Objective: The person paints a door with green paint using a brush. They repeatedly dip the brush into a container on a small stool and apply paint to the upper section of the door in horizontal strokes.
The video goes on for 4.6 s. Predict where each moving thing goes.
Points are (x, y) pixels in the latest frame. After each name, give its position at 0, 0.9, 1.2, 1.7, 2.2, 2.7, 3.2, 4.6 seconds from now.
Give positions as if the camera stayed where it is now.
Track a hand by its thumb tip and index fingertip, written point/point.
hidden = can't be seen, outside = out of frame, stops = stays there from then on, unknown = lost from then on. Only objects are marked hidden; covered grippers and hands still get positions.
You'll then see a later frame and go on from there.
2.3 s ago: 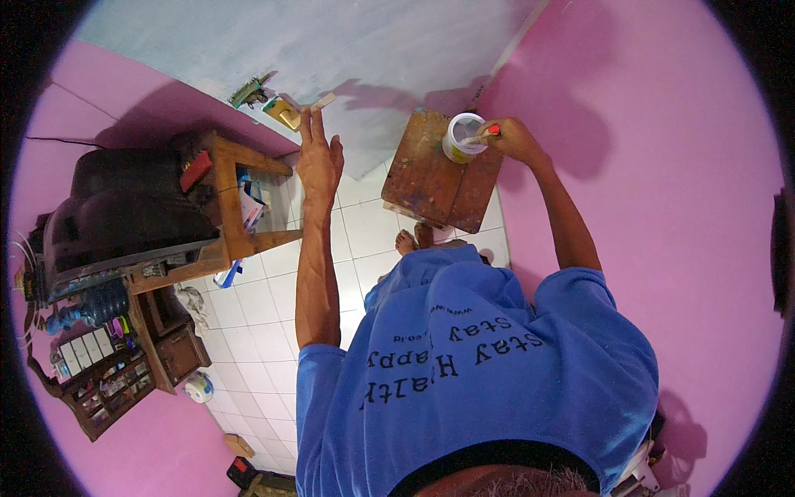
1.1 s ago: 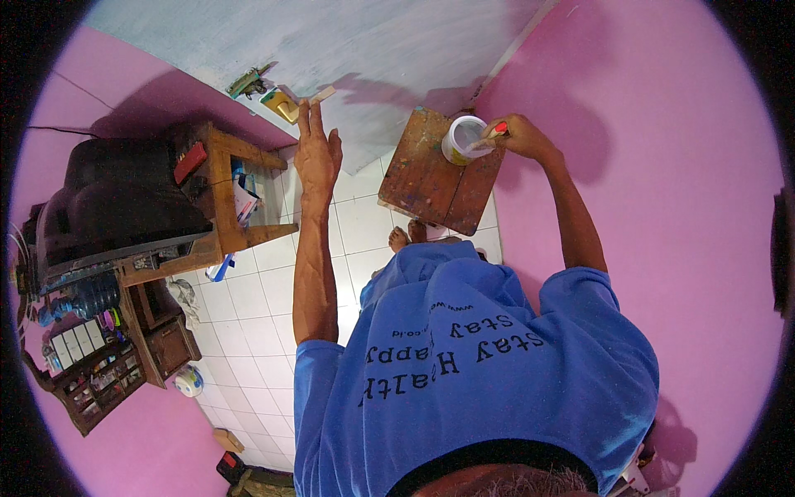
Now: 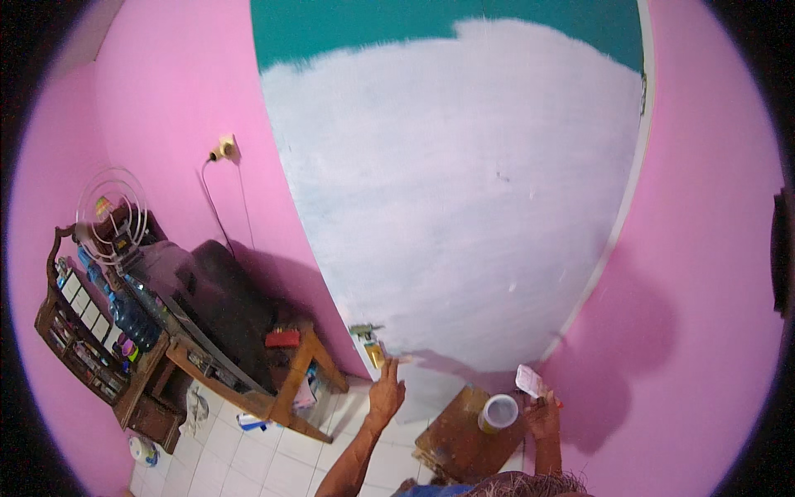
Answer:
paintbrush with red-tipped handle: (534, 386) outside (446, 8) (298, 31) (525, 28) (272, 36) outside outside
teal door partly painted white: (453, 186) (469, 189) (463, 201) (461, 212) (463, 210) (464, 208) (472, 189) (472, 169)
right hand: (552, 394)/(544, 390) outside (448, 0)/outside (281, 41)/(292, 24) (523, 21)/(530, 18) (259, 40)/(260, 31) outside outside

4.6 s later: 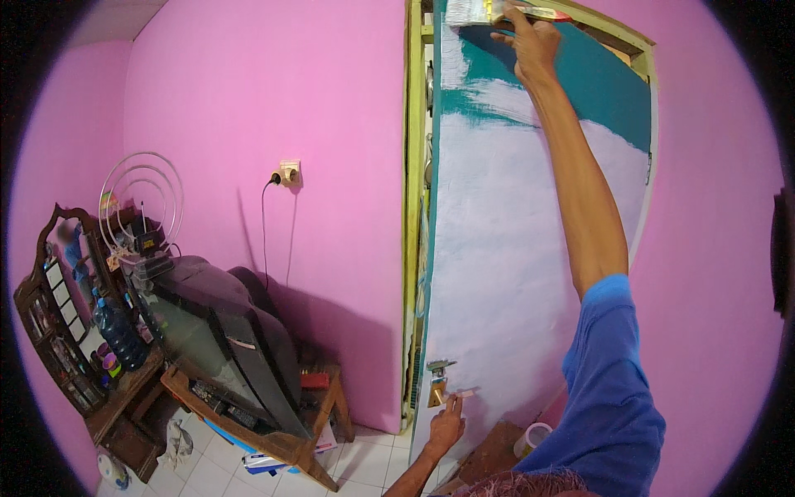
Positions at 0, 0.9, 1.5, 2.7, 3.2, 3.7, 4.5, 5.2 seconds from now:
paintbrush with red-tipped handle: (499, 10) outside hidden (499, 95) (504, 110) (514, 111) (537, 107) outside
right hand: (505, 5)/(499, 12) outside outside (508, 93)/(508, 85) (506, 106)/(510, 99) (515, 108)/(518, 101) (543, 106)/(544, 96) outside

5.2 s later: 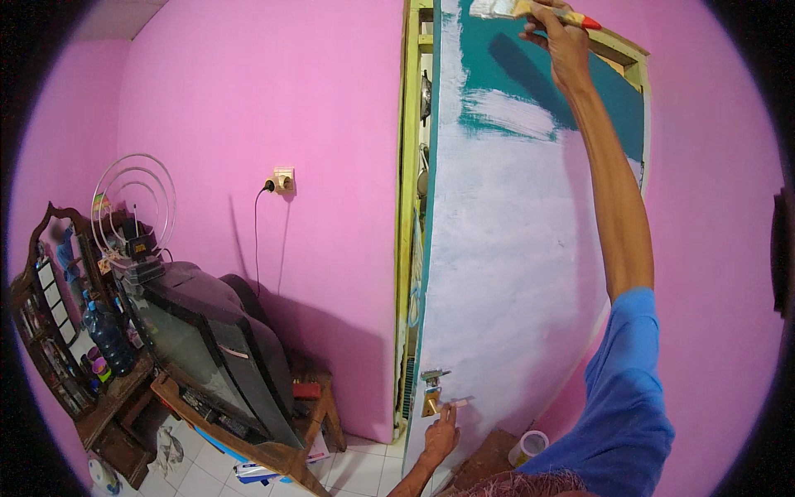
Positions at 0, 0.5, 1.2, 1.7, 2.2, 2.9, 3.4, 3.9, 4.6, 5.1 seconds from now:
paintbrush with red-tipped handle: (524, 9) (478, 5) (489, 15) (503, 23) hidden hidden (487, 27) (503, 20) (524, 13) (506, 30)
right hand: (537, 8)/(531, 5) outside (505, 4)/(504, 6) (508, 15)/(507, 18) outside outside (511, 0)/(513, 8) outside (529, 5)/(532, 5) (503, 32)/(500, 16)

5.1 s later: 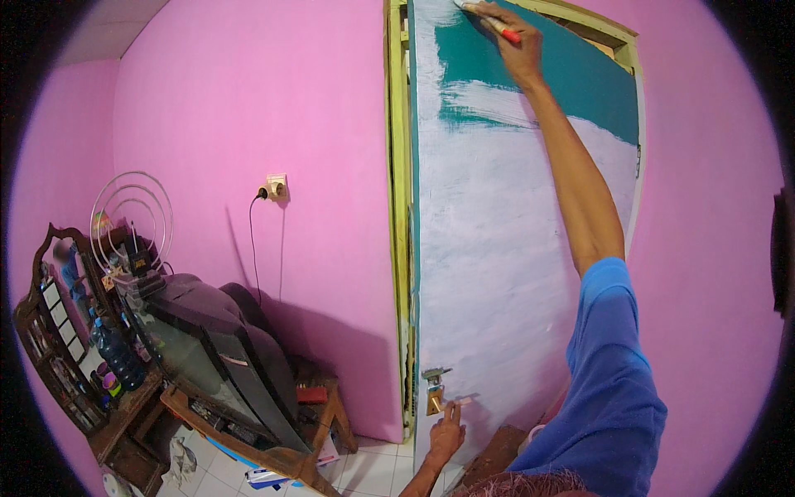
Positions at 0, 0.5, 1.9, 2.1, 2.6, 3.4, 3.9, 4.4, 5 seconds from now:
paintbrush with red-tipped handle: (487, 17) (524, 16) (501, 3) (513, 7) (538, 14) (502, 24) (402, 39) (508, 45) (484, 49)
right hand: (484, 20)/(479, 4) (513, 20)/(514, 10) outside outside outside/(557, 1) outside/(528, 3) outside/(429, 10) (506, 30)/(516, 35) (500, 21)/(501, 33)

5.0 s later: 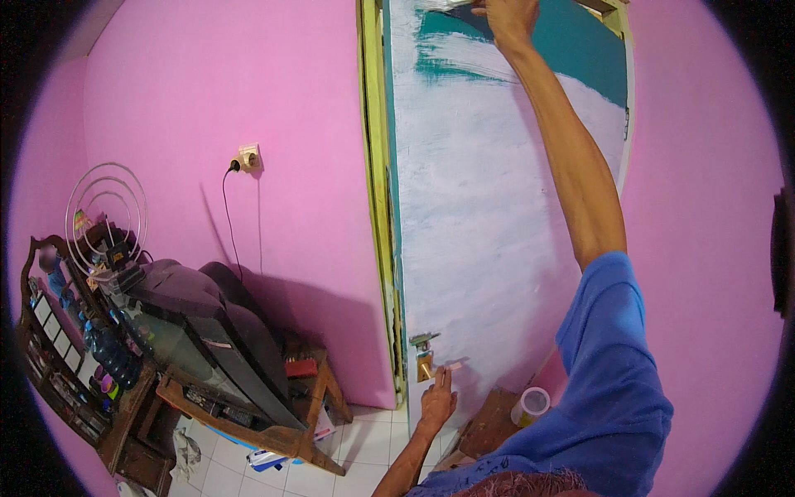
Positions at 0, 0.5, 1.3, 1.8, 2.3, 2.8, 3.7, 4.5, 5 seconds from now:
paintbrush with red-tipped handle: (462, 4) (399, 14) (438, 54) (492, 48) (468, 54) (416, 88) (463, 79) (501, 86) (561, 78)
right hand: outside (412, 7)/(415, 7) (431, 57)/(430, 46) (464, 41)/(466, 28) (473, 51)/(471, 50) (423, 86)/(422, 79) (466, 80)/(466, 73) (504, 91)/(500, 84) (565, 74)/(567, 76)

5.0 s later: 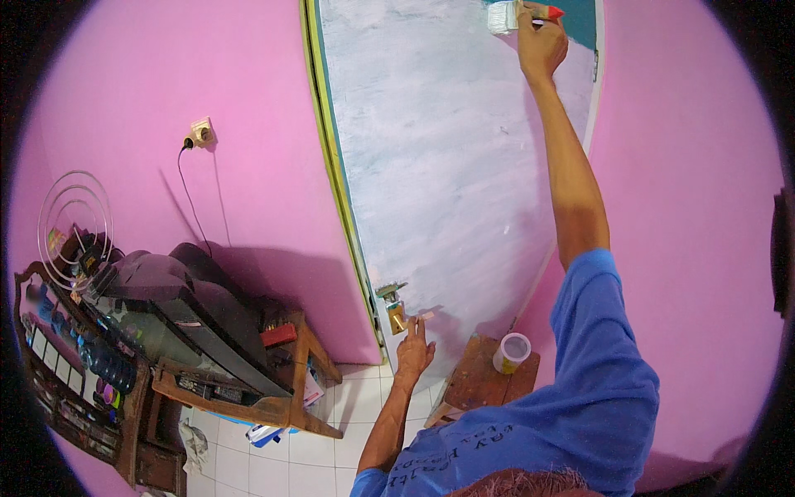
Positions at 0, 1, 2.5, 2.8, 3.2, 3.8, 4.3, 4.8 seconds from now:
paintbrush with red-tipped handle: (519, 15) (425, 14) outside outside outside outside (481, 13) outside
right hand: (523, 10)/(526, 12) (417, 15)/(417, 9) outside outside outside outside (477, 7)/(481, 2) outside

